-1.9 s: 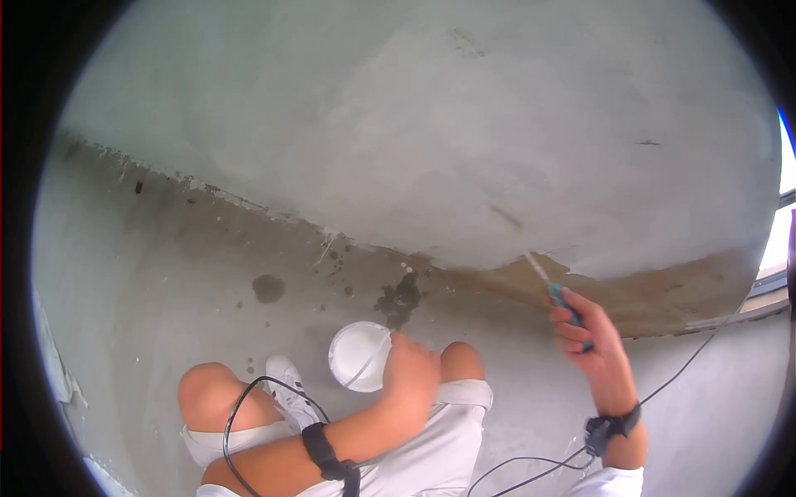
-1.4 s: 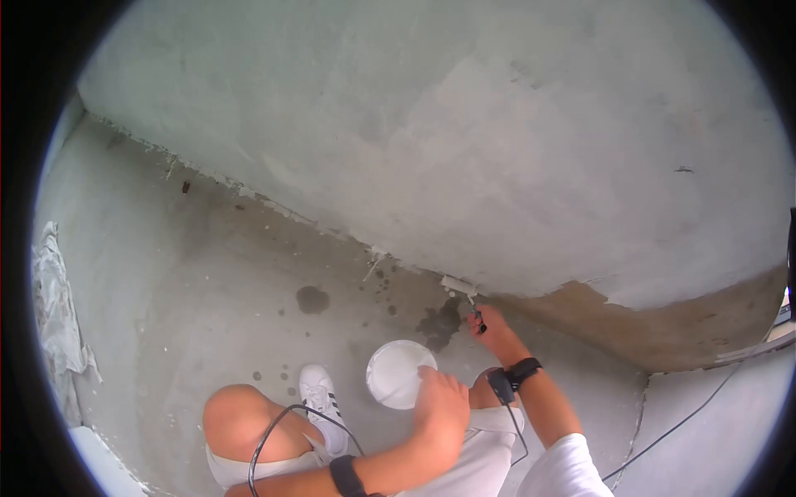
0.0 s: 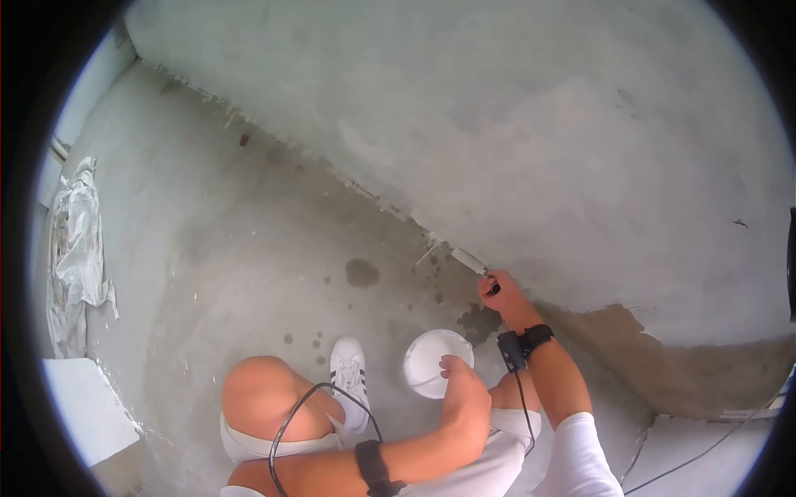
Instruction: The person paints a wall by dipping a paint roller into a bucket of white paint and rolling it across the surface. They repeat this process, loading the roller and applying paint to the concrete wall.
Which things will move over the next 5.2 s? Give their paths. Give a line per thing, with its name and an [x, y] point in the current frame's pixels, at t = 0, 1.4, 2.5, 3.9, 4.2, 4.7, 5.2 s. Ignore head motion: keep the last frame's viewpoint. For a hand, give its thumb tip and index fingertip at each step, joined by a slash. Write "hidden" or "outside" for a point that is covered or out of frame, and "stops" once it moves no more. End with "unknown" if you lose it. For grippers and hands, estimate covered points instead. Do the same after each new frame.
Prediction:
small paint roller with blue handle: [481, 270] [488, 283] [506, 303] [515, 331] [507, 317] [506, 296] [506, 294]
white paint bucket: [438, 363] [437, 362] [473, 366] [456, 358] [460, 356] [482, 345] [490, 346]
left hand: [452, 420]/[461, 391] [476, 428]/[488, 393] [484, 428]/[496, 398] [465, 403]/[466, 388] [482, 393]/[481, 378] [476, 391]/[488, 369] [485, 393]/[498, 380]
right hand: [486, 271]/[491, 277] [497, 293]/[496, 298] [501, 312]/[497, 317] [520, 347]/[509, 346] [511, 337]/[502, 337] [503, 317]/[496, 321] [496, 315]/[491, 320]

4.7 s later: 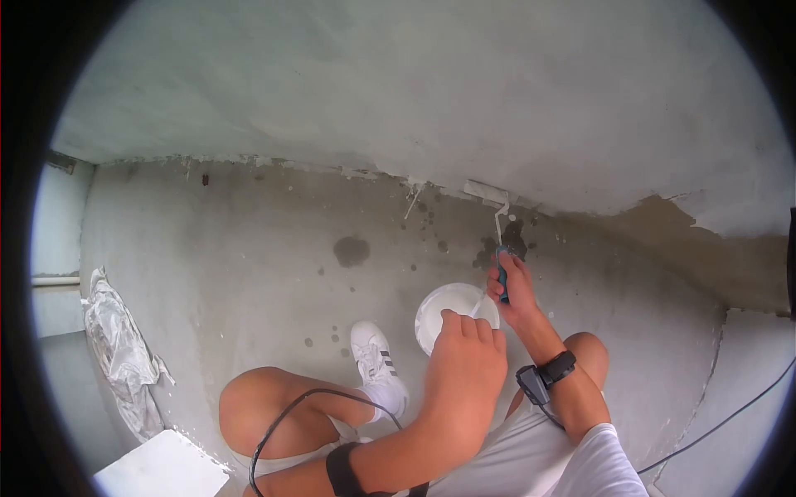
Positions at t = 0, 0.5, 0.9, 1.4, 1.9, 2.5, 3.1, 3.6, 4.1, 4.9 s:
small paint roller with blue handle: [499, 224] [496, 222] [506, 224] [544, 242] [544, 241] [535, 235] [700, 283] [727, 302] [661, 252] [704, 275]
white paint bucket: [454, 313] [464, 313] [486, 319] [491, 331] [497, 336] [518, 346] [522, 358] [529, 363] [527, 361] [532, 354]
left hand: [459, 377]/[470, 345] [471, 379]/[485, 359] [475, 386]/[494, 367] [463, 396]/[478, 381] [472, 405]/[489, 388] [478, 408]/[497, 394] [495, 383]/[516, 374] [497, 381]/[512, 376] [499, 381]/[512, 376] [497, 387]/[513, 381]
right hand: [503, 252]/[497, 259] [491, 253]/[488, 260] [512, 247]/[506, 257] [543, 258]/[537, 265] [542, 264]/[536, 271] [531, 254]/[526, 261] [703, 329]/[687, 335] [716, 318]/[707, 320] [643, 285]/[617, 296] [695, 291]/[679, 295]

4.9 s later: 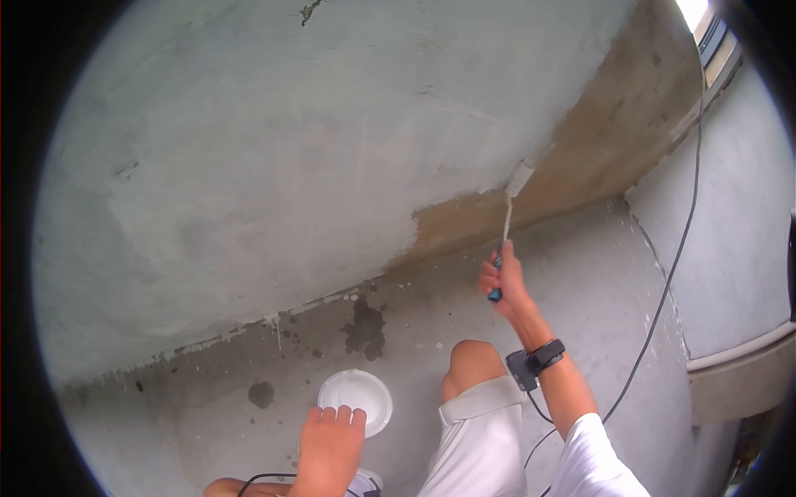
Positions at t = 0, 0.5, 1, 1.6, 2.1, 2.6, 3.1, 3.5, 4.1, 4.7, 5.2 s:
small paint roller with blue handle: [507, 221] [356, 295] [489, 232] [403, 271] [440, 263] [545, 156] [574, 69] [493, 171] [485, 249] [561, 108] [465, 250]
white paint bucket: [356, 401] [361, 400] [355, 399] [360, 397] [350, 403] [358, 420] [335, 420] [346, 403] [347, 414] [348, 406] [350, 389]
left hand: [346, 437]/[352, 427] [354, 432]/[360, 424] [341, 435]/[346, 426] [346, 433]/[354, 421] [351, 442]/[354, 432] [370, 458]/[376, 449] [372, 434]/[379, 424] [362, 440]/[369, 426] [362, 449]/[369, 439] [355, 438]/[363, 425] [349, 453]/[351, 422]
right hand: [510, 240]/[495, 258] [371, 324]/[365, 350] [489, 252]/[475, 271] [419, 305]/[415, 333] [453, 304]/[443, 327] [552, 205]/[545, 229] [527, 124]/[553, 139] [468, 228]/[485, 231] [486, 308]/[493, 317] [528, 159]/[540, 166] [457, 297]/[461, 303]

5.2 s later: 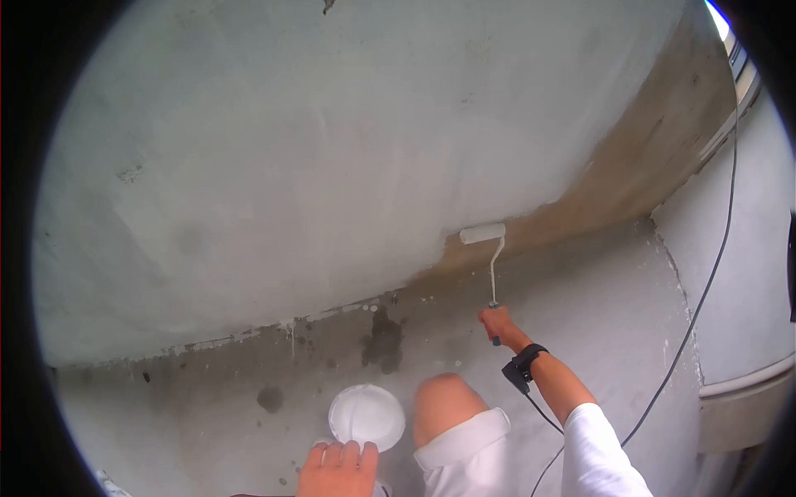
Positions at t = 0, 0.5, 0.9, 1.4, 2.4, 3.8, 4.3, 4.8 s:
small paint roller with blue handle: [493, 267] [504, 274] [485, 248] [466, 287] [468, 254] [469, 239] [444, 283] [446, 262]
left hand: [360, 483]/[365, 452] [358, 470]/[366, 452] [346, 483]/[350, 453] [342, 489]/[345, 455] [366, 480]/[371, 445] [346, 418]/[343, 407] [367, 426]/[354, 411] [379, 416]/[356, 397]
right hand: [481, 316]/[485, 322] [506, 331]/[514, 341] [472, 300]/[477, 309] [471, 336]/[477, 344] [466, 305]/[471, 312] [494, 302]/[480, 320] [461, 334]/[456, 351] [455, 323]/[450, 343]

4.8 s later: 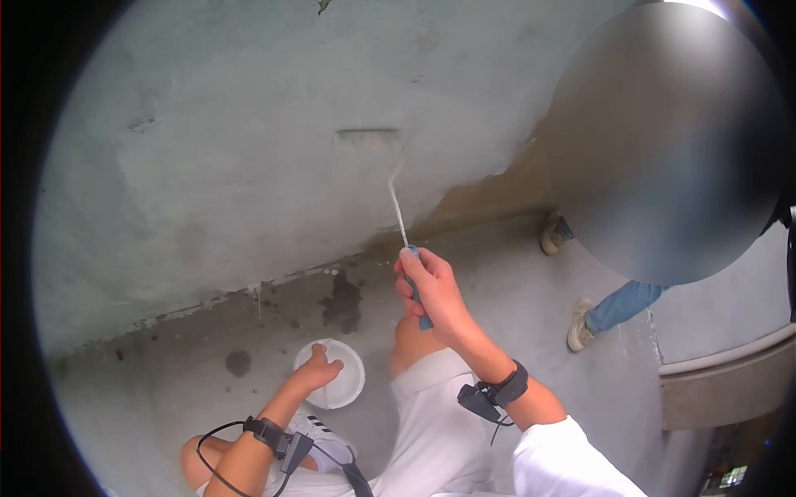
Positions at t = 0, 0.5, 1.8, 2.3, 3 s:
small paint roller with blue handle: [396, 201] [395, 189] [405, 198] [442, 73] [430, 153]
right hand: [402, 250]/[399, 271] [394, 243]/[399, 264] [406, 238]/[402, 265] [447, 145]/[453, 173] [442, 220]/[434, 236]

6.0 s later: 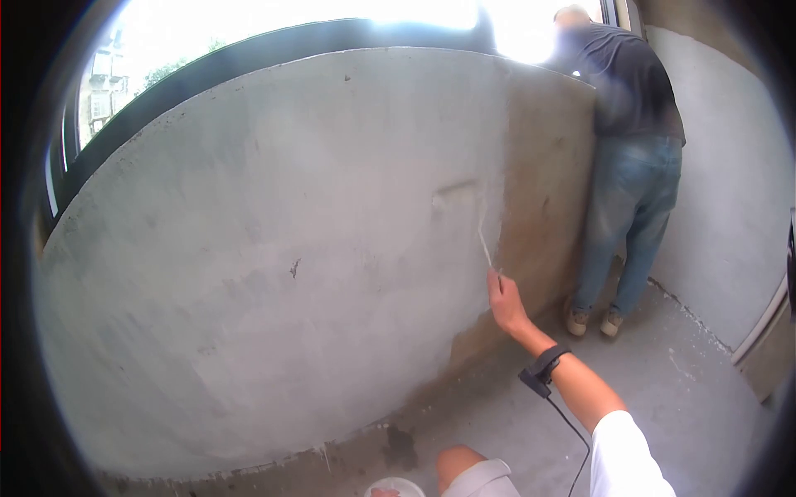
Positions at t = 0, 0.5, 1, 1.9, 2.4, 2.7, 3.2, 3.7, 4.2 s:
small paint roller with blue handle: [481, 236] [495, 185] [510, 124] [492, 362] [502, 328] [471, 372] [442, 416] [429, 464] [420, 471]
white paint bucket: [394, 490] [392, 490] [390, 490] [412, 493] [405, 491] [397, 484] [400, 473] stops

